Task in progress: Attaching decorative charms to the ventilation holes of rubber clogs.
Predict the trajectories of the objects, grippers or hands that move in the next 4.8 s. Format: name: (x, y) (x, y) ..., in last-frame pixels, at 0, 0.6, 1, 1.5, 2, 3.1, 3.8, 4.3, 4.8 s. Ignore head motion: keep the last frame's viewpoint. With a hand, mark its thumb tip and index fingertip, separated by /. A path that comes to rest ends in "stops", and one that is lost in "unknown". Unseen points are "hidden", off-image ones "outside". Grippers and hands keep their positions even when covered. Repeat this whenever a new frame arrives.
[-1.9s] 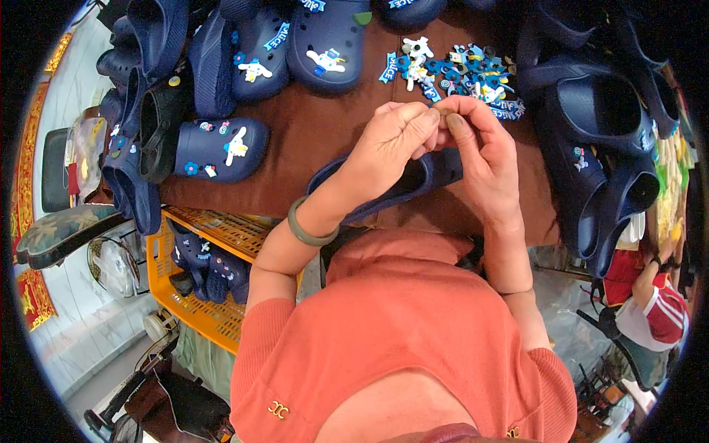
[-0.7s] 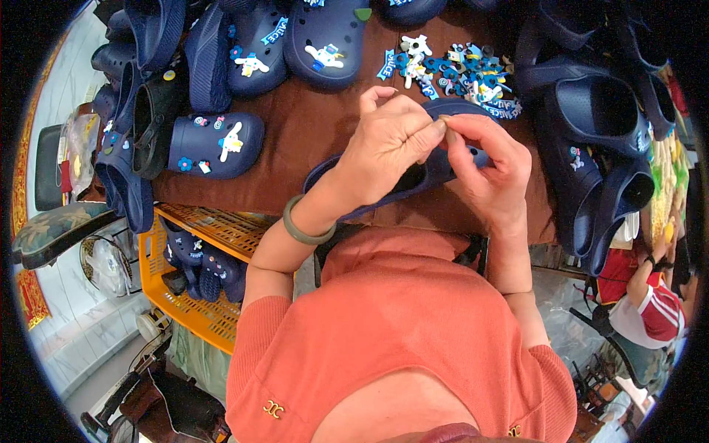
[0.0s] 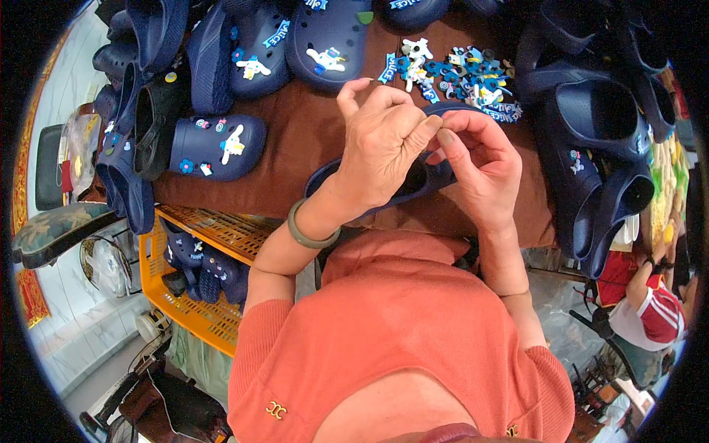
navy rubber clog: (415, 175) (415, 175) (415, 175) (415, 175) (415, 175) (432, 158) (416, 144) (413, 144) (408, 142)
left hand: (439, 127)/(424, 133) (441, 129)/(423, 131) (442, 130)/(424, 131) (437, 124)/(433, 129) (440, 130)/(438, 132) (419, 139)/(390, 167) (432, 178)/(435, 166) (443, 168)/(434, 175) (444, 165)/(428, 174)
right hand: (441, 136)/(442, 122) (445, 136)/(446, 125) (445, 136)/(446, 130) (445, 130)/(440, 120) (447, 129)/(438, 121) (481, 92)/(489, 91) (494, 134)/(491, 129) (492, 145)/(488, 132) (494, 146)/(495, 127)

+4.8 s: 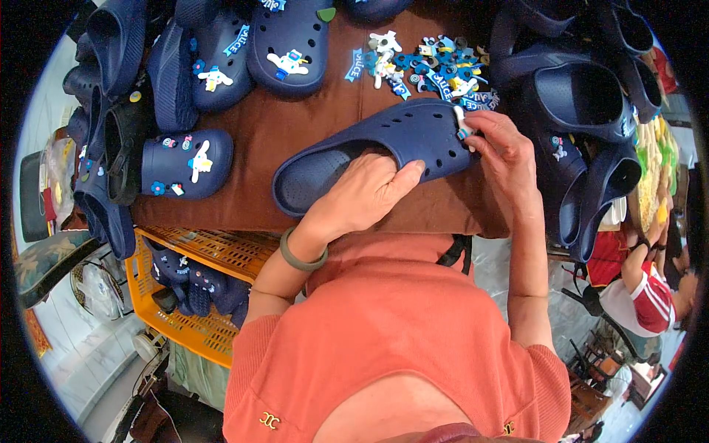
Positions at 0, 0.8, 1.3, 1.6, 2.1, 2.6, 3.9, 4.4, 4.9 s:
white bunny charm: (463, 127) (463, 136) (468, 152) (461, 140) (459, 135) (459, 142) (450, 121) (449, 119) (433, 115)
small pale heart charm: hidden hidden hidden hidden hidden hidden (441, 148) (438, 145) (425, 143)
left hand: (419, 165)/(403, 175) (420, 180)/(425, 161) (420, 205)/(425, 188) (417, 190)/(418, 174) (411, 175)/(404, 173) (401, 189)/(405, 181) (403, 168)/(409, 163) (406, 161)/(404, 165) (370, 168)/(380, 155)
right hand: (471, 138)/(471, 119) (467, 141)/(466, 126) (464, 156)/(467, 113) (457, 139)/(461, 109) (461, 142)/(463, 127) (433, 92)/(429, 80) (460, 169)/(452, 150) (457, 172)/(447, 152) (444, 154)/(447, 146)

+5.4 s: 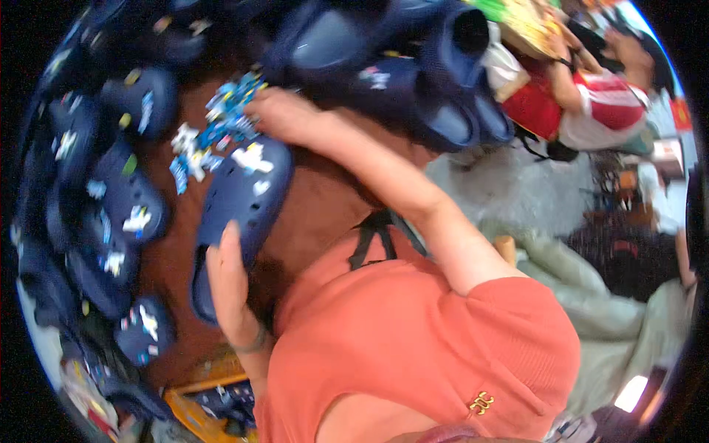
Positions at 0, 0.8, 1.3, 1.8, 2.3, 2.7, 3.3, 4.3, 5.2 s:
navy rubber clog: (238, 210) (223, 225) (221, 227) (225, 224) (225, 220) (221, 222) (229, 216) (221, 224) (220, 225)
white bunny charm: (253, 159) (249, 155) (248, 157) (254, 154) (256, 152) (247, 153) (256, 147) (261, 165) (269, 169)
small pale heart charm: (261, 187) (263, 177) (263, 180) (268, 177) (269, 175) (261, 174) (270, 170) (269, 193) (274, 191)
round yellow charm: hidden (266, 111) (265, 209) (268, 208) (278, 189) (269, 191) (262, 198) (254, 220) (261, 215)
blue Alice banner charm: hidden hidden hidden hidden hidden hidden hidden (294, 111) (253, 172)
left hand: (229, 227)/(238, 225) (241, 216)/(249, 207) (237, 213)/(250, 224) (271, 219)/(262, 228) (251, 216)/(261, 219) (238, 207)/(251, 227) (268, 208)/(263, 211) (255, 227)/(243, 221) (263, 223)/(242, 242)
right hand: (261, 126)/(252, 115) (276, 117)/(267, 107) (277, 213)/(266, 209) (286, 213)/(273, 208) (285, 199)/(281, 190) (273, 205)/(275, 194) (279, 202)/(269, 199) (302, 114)/(296, 105) (262, 159)/(238, 164)

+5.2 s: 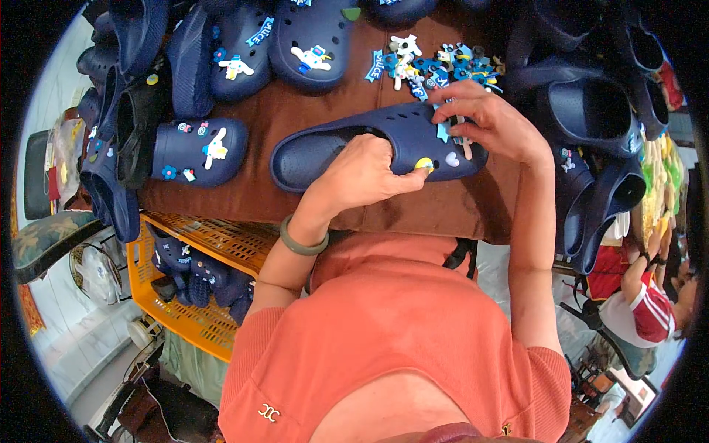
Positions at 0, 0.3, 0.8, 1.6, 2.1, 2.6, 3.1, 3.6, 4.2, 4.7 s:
navy rubber clog: (379, 140) (380, 137) (379, 137) (377, 137) (369, 140) (380, 137) outside hidden hidden hidden
white bunny charm: (464, 142) (466, 142) (464, 146) hidden hidden (468, 142) outside hidden hidden hidden
small pale heart charm: (452, 159) (452, 160) (452, 160) (453, 161) (455, 160) (457, 159) outside hidden hidden hidden
round yellow charm: (423, 166) (424, 165) (425, 164) (426, 165) (429, 166) (434, 159) outside hidden hidden hidden
blue Alice banner charm: (443, 130) (439, 125) (414, 96) (405, 113) (408, 115) (422, 115) outside hidden hidden hidden
left hand: (422, 174)/(380, 169) (426, 172)/(386, 167) (426, 173)/(397, 163) (425, 175)/(386, 170) (424, 174)/(394, 166) (430, 168)/(383, 159) outside unknown
right hand: (458, 127)/(439, 112) (448, 134)/(438, 113) (428, 104)/(427, 90) (431, 127)/(424, 115) (432, 130)/(424, 116) (471, 109)/(461, 103) (489, 89)/(464, 93) (460, 105)/(448, 106) (454, 106)/(450, 107) (461, 114)/(458, 116)

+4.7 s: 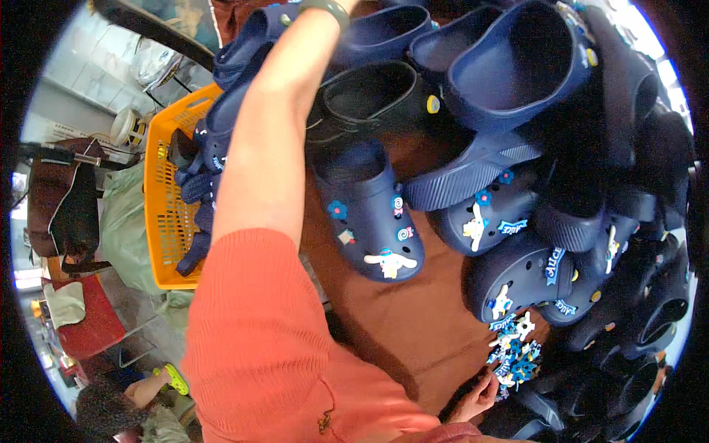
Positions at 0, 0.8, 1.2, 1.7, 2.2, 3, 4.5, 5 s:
navy rubber clog: (688, 188) (688, 188) (688, 188) (688, 188) (688, 188) (607, 271) hidden hidden
navy rubber clog: outside outside outside (474, 385) (445, 367) (443, 373) stops
left hand: outside outside outside (556, 335)/(567, 309) (504, 348)/(520, 326) (548, 272)/(539, 241) (232, 42)/(240, 27) (512, 151)/(522, 131)
right hand: (488, 374)/(485, 370) (484, 378)/(481, 376) (485, 368)/(485, 364) (502, 377)/(497, 368) (481, 367)/(476, 357) (482, 360)/(482, 355) (462, 355)/(467, 348) (462, 344)/(466, 342)

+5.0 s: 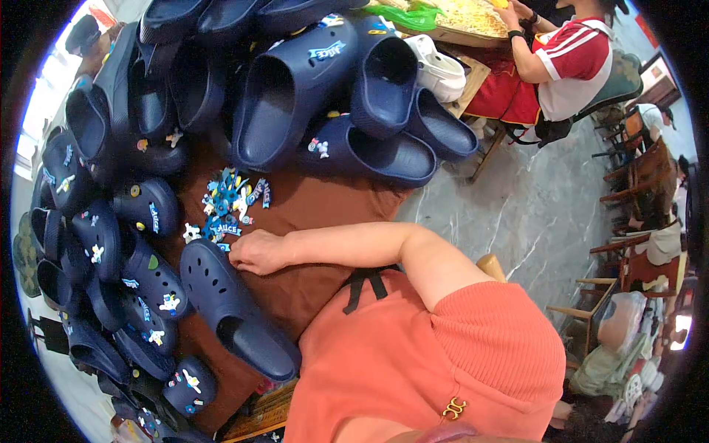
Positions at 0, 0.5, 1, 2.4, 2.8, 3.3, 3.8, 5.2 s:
navy rubber clog: (235, 310) (235, 310) (227, 290) (259, 301) stops
white bunny charm: hidden hidden hidden (234, 236) (234, 257) (242, 248) stops
small round blue charm: hidden hidden hidden hidden hidden hidden (226, 219) (253, 265)
left hand: (122, 335)/(114, 320) (164, 366)/(156, 359) (286, 310)/(243, 293) (289, 331)/(269, 303) (288, 329)/(272, 303) (291, 329)/(272, 298) (288, 331)/(268, 299) (286, 330)/(275, 313)
right hand: (240, 270)/(239, 265) (253, 249)/(249, 246) (254, 253)/(251, 248) (243, 236)/(232, 228) (251, 256)/(237, 256) (245, 229)/(239, 229) (233, 212)/(221, 209) (258, 262)/(249, 258)

